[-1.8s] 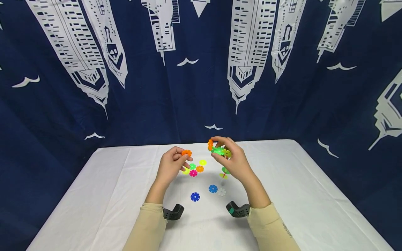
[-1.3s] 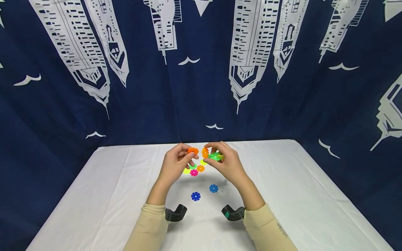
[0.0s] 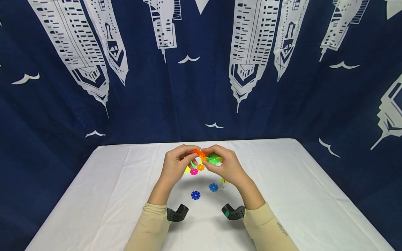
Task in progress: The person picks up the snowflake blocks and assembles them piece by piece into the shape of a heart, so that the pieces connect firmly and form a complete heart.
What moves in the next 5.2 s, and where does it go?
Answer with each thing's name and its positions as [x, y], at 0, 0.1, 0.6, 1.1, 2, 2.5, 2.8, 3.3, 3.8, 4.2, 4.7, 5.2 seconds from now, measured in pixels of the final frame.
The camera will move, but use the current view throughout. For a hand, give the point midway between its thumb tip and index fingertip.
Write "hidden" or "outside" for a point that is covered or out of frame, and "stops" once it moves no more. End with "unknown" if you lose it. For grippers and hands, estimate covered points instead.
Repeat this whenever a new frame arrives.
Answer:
multicolored chain of snowflake blocks: [219, 160] [219, 160] [220, 159] [224, 157] [236, 152] [238, 151] [236, 152] [236, 152] [231, 154] [226, 156] stops
orange snowflake block: [197, 152] [198, 152] [200, 152] [204, 150] [217, 140] [219, 139] [218, 140] [218, 140] [215, 140] [210, 144] stops
light blue snowflake block: [214, 187] [214, 187] [214, 187] [214, 187] [214, 187] [213, 189] [213, 188] [208, 175] [201, 156] [199, 149] stops
left hand: [203, 153] [204, 152] [206, 152] [206, 152] [220, 183] [219, 189] [218, 189] [213, 177] [206, 155] [205, 148] stops
right hand: [207, 158] [208, 158] [208, 158] [212, 155] [224, 146] [227, 146] [225, 146] [224, 147] [220, 143] [215, 146] [213, 148] [213, 149]

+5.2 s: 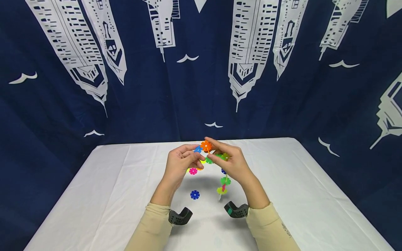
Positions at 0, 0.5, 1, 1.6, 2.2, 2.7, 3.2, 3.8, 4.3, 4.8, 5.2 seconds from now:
multicolored chain of snowflake blocks: [224, 157] [224, 157] [224, 158] [222, 158] [215, 161] [216, 160] [215, 160] [219, 162] [228, 157] [234, 156] [234, 156]
orange snowflake block: [207, 146] [207, 146] [206, 147] [206, 146] [207, 146] [209, 147] [209, 148] [210, 149] [222, 140] [228, 138] [227, 139]
light blue snowflake block: [197, 150] [198, 150] [199, 151] [198, 150] [198, 148] [201, 150] [201, 151] [202, 152] [213, 143] [219, 140] [219, 141]
left hand: [205, 150] [205, 152] [205, 152] [204, 149] [205, 148] [207, 149] [204, 150] [205, 151] [208, 159] [200, 189] [201, 194]
right hand: [212, 148] [211, 149] [211, 151] [210, 149] [212, 148] [214, 148] [214, 149] [214, 150] [227, 142] [232, 140] [233, 140]

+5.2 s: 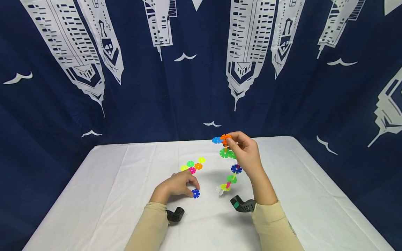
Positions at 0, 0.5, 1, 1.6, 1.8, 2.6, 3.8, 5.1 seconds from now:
multicolored chain of snowflake blocks: [232, 155] [231, 156] [226, 159] [224, 162] [223, 162] [223, 163] [223, 164] [230, 157]
orange snowflake block: [225, 138] [225, 138] [221, 143] [217, 146] [217, 147] [218, 148] [217, 149] [232, 140]
light blue snowflake block: [217, 140] [216, 141] [213, 146] [209, 149] [208, 150] [209, 150] [209, 152] [223, 140]
dark blue snowflake block: [195, 193] [196, 186] [196, 155] [197, 150] [197, 149] [197, 150] [200, 151] [213, 139]
left hand: [199, 193] [200, 186] [201, 156] [203, 149] [203, 149] [204, 150] [206, 153] [218, 170]
right hand: [231, 139] [230, 140] [224, 143] [219, 147] [217, 148] [216, 150] [214, 152] [226, 141]

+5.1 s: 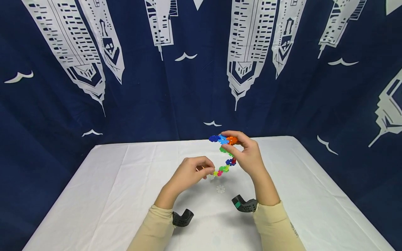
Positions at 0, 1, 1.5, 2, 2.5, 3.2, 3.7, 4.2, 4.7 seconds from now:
multicolored chain of snowflake blocks: [231, 157] [238, 154] [235, 155] [233, 155] [226, 158] [221, 164] stops
orange snowflake block: [232, 140] [239, 138] [236, 139] [235, 140] [226, 143] [221, 147] [219, 150] stops
light blue snowflake block: [224, 140] [231, 136] [227, 138] [227, 138] [218, 142] [212, 146] [210, 150] stops
dark blue snowflake block: [214, 139] [222, 135] [219, 136] [218, 137] [210, 140] [204, 144] [201, 148] stops
white snowflake block: [220, 189] [220, 189] [219, 194] [216, 190] [200, 160] [192, 146] [191, 147] [193, 148] [194, 148]
left hand: [218, 170] [224, 190] [224, 195] [220, 190] [206, 160] [198, 145] [197, 145] [199, 148] [200, 149]
right hand: [227, 141] [234, 136] [231, 138] [229, 138] [221, 142] [214, 146] [212, 150] stops

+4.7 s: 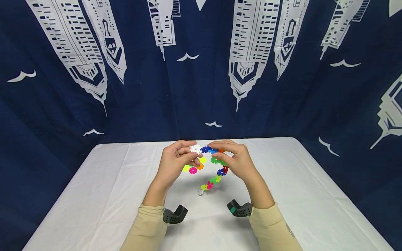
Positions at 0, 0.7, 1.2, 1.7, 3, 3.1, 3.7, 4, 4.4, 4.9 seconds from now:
orange snowflake block: [220, 151] [221, 150] [222, 149] [226, 148] [228, 147] [228, 147] [228, 147] [229, 147] [232, 147] [233, 149]
light blue snowflake block: [213, 151] [212, 150] [214, 149] [217, 146] [220, 146] [220, 146] [220, 145] [221, 146] [224, 146] [226, 148]
dark blue snowflake block: [205, 149] [205, 149] [205, 147] [209, 144] [211, 143] [211, 143] [211, 143] [212, 143] [216, 144] [218, 146]
white snowflake block: [196, 149] [196, 148] [196, 147] [201, 143] [203, 142] [203, 143] [203, 142] [204, 143] [207, 143] [210, 145]
neon yellow snowflake block: [186, 168] [186, 168] [186, 168] [186, 168] [186, 168] [186, 169] [185, 172] [185, 171] [187, 160] [195, 150]
left hand: [202, 149] [202, 148] [202, 148] [195, 147] [192, 168] [192, 168] [190, 171] [190, 172] [193, 162] [201, 149]
right hand: [215, 151] [214, 150] [216, 149] [219, 147] [221, 146] [221, 146] [221, 146] [222, 146] [225, 147] [225, 147]

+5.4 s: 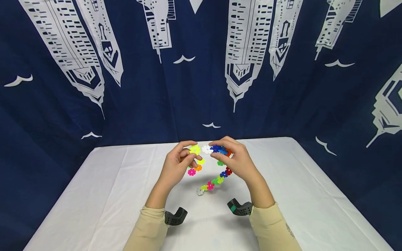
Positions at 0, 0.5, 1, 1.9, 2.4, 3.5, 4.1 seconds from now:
left hand: [202, 150] [204, 152] [205, 154] [204, 152] [206, 153] [196, 165] [197, 173]

